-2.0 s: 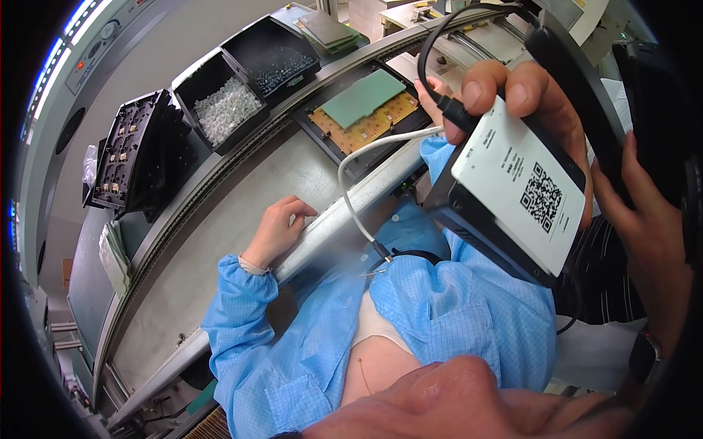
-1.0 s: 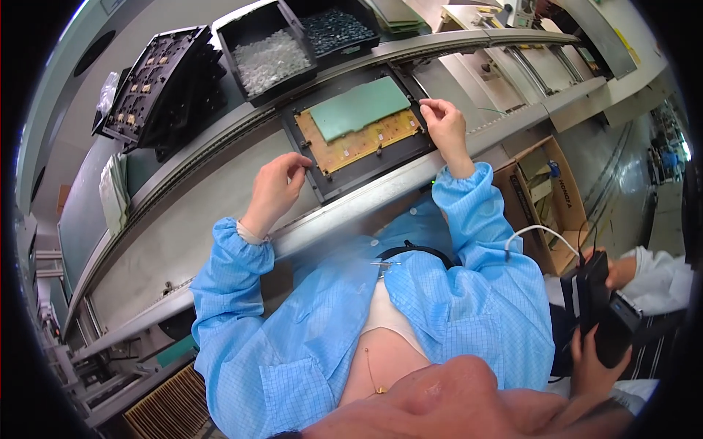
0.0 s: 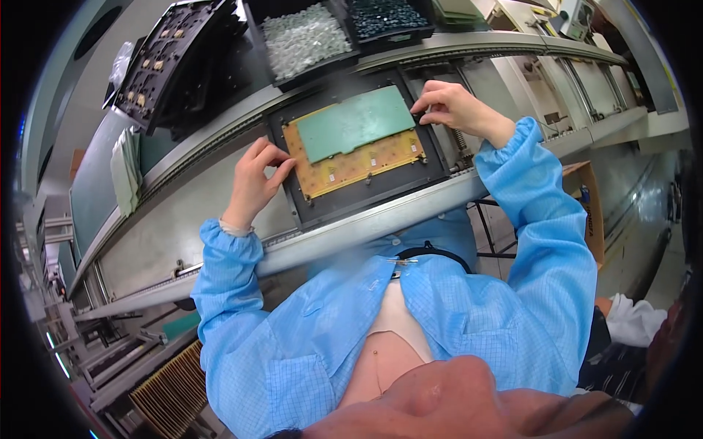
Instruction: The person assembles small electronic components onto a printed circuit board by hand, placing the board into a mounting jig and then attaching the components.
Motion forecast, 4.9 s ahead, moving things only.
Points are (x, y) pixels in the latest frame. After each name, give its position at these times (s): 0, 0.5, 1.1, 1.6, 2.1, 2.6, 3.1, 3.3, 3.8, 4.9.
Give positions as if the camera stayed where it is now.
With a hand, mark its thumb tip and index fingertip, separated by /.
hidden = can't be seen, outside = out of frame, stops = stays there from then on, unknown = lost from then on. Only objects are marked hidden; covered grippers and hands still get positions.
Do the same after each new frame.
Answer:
black jig loaded with circuit board and green cover: (355, 148) (357, 138) (362, 140) (362, 139) (364, 135) (362, 142) (365, 145) (365, 145) (346, 151) (416, 159)
left hand: (292, 163)/(287, 161) (302, 152)/(294, 130) (318, 159)/(321, 111) (317, 156)/(318, 110) (318, 163)/(316, 111) (315, 172)/(309, 122) (306, 173)/(294, 124) (301, 169)/(287, 127) (278, 165)/(274, 143) (187, 195)/(185, 185)
right hand: (426, 120)/(415, 109) (425, 117)/(418, 108) (419, 105)/(416, 105) (419, 103)/(414, 102) (431, 117)/(425, 111) (424, 119)/(423, 113) (442, 108)/(437, 99) (428, 117)/(422, 99) (384, 144)/(373, 128) (367, 236)/(374, 225)

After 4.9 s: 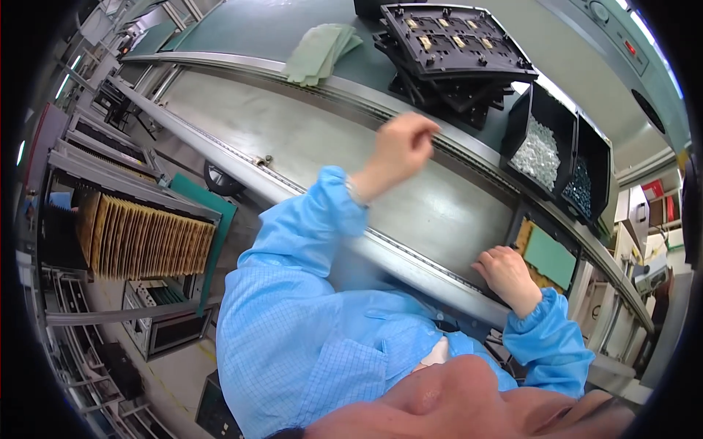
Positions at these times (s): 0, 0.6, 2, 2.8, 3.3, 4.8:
black jig loaded with circuit board and green cover: (545, 256) (612, 215) stops
black mounting jig with tan pads: (456, 40) (447, 37) (458, 124) (450, 141) (446, 145) (517, 161)
left hand: (433, 136)/(437, 130) (395, 43)/(387, 45) (330, 113)/(334, 97) (378, 140)/(379, 126) (378, 144)/(377, 127) (125, 255)/(124, 266)
right hand: (476, 268)/(484, 266) (505, 272)/(513, 272) (500, 126)/(487, 158) (502, 144)/(488, 162) (495, 153)/(499, 167) (565, 176)/(557, 187)

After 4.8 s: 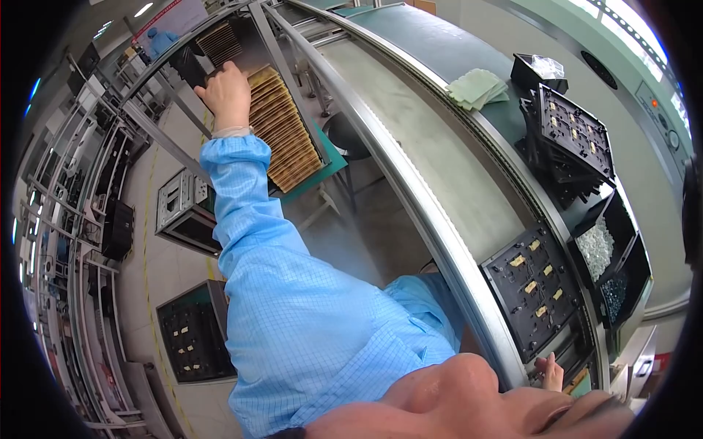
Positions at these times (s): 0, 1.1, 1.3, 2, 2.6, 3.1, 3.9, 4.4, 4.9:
yellow printed circuit board: hidden (257, 86) (265, 93) (399, 114) (423, 141) (405, 130) (404, 141) stops
left hand: (238, 70)/(226, 74) (269, 103)/(268, 92) (279, 117)/(279, 99) (388, 150)/(397, 139) (412, 125)/(429, 113) (406, 100)/(410, 91) (410, 116)/(412, 108) (373, 132)/(379, 117) (370, 143)/(373, 123)
right hand: (554, 353)/(538, 361) (541, 361)/(542, 364) (540, 361)/(541, 366) (434, 116)/(429, 103) (448, 153)/(450, 140) (455, 129)/(463, 106) (451, 174)/(454, 162) (449, 178)/(451, 160) (450, 169)/(454, 151)

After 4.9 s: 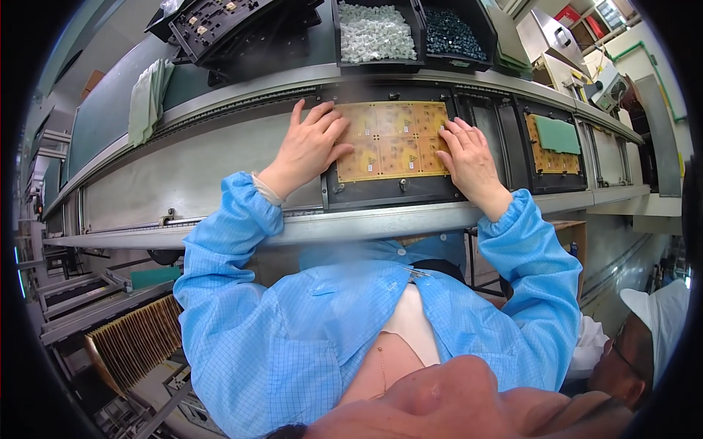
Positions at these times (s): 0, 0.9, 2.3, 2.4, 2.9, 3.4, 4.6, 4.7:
yellow printed circuit board: (393, 139) (411, 133) stops
left hand: (350, 146)/(347, 120) (346, 168)/(351, 165) (422, 177)/(406, 178) (422, 177)/(406, 177) (368, 109)/(367, 105) (351, 93)/(347, 95) (368, 132)/(354, 129) (368, 133)/(357, 128)
right hand: (444, 151)/(444, 131) (475, 172)/(476, 167) (413, 97)/(417, 96) (413, 97)/(418, 96) (462, 92)/(461, 89) (471, 98)/(472, 93) (483, 133)/(480, 122) (481, 135)/(477, 123)

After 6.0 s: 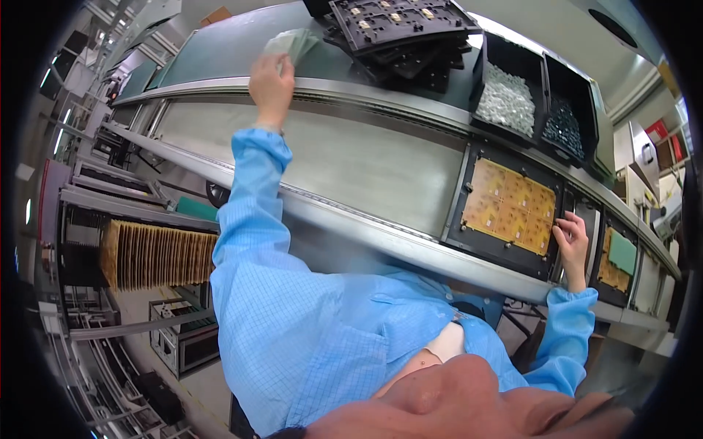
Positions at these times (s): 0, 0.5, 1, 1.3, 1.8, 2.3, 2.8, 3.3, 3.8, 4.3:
small dark blue components: hidden hidden hidden hidden hidden (549, 101) (547, 100) (545, 99) (557, 105) (570, 157)
left hand: (290, 59)/(285, 57) (392, 17)/(395, 10) (503, 87)/(502, 85) (519, 83)/(519, 81) (527, 132)/(535, 131) (477, 155)/(487, 153) (475, 156)/(486, 154) (478, 163)/(487, 163) (483, 160)/(488, 154) (477, 169)/(481, 163)
right hand: (557, 229)/(558, 222) (536, 218)/(536, 209) (535, 212)/(536, 202) (558, 170)/(558, 167) (547, 87)/(554, 91) (549, 96)/(546, 99) (530, 70)/(529, 70) (546, 101)/(543, 99) (559, 106)/(557, 101) (570, 157)/(568, 158)

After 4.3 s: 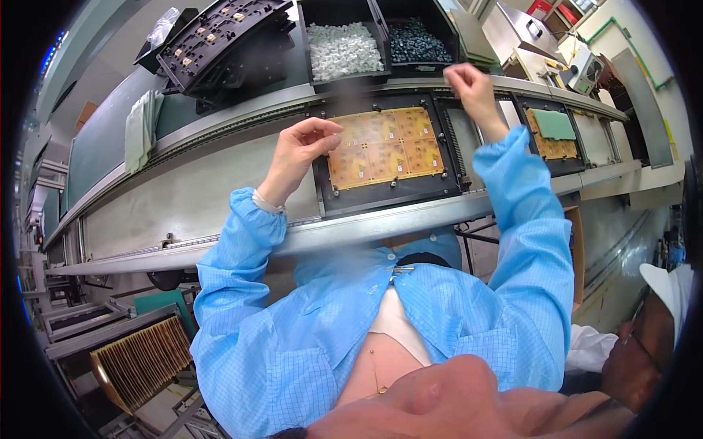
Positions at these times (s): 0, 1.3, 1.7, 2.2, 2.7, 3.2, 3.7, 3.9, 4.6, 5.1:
small white connector: (338, 135) (362, 113) (359, 116) (362, 115) (367, 116) (368, 116) (365, 115) stops
small dark blue components: (447, 71) (401, 108) (395, 108) stops
left hand: (336, 139)/(338, 131) (357, 114)/(357, 110) (357, 117)/(352, 112) (359, 117)/(355, 113) (362, 117)/(360, 114) (364, 114)/(359, 110) (361, 116)/(359, 111) (362, 121)/(360, 117) (359, 114)/(362, 112) (338, 54)/(340, 51)
right hand: (447, 72)/(446, 74) (404, 105)/(399, 107) (397, 105)/(392, 107) (397, 105)/(393, 108) (396, 106)/(393, 108) (395, 107)/(392, 110) (395, 108)/(391, 110) (392, 113)/(388, 115) (393, 107)/(389, 107) (399, 111)/(391, 110)

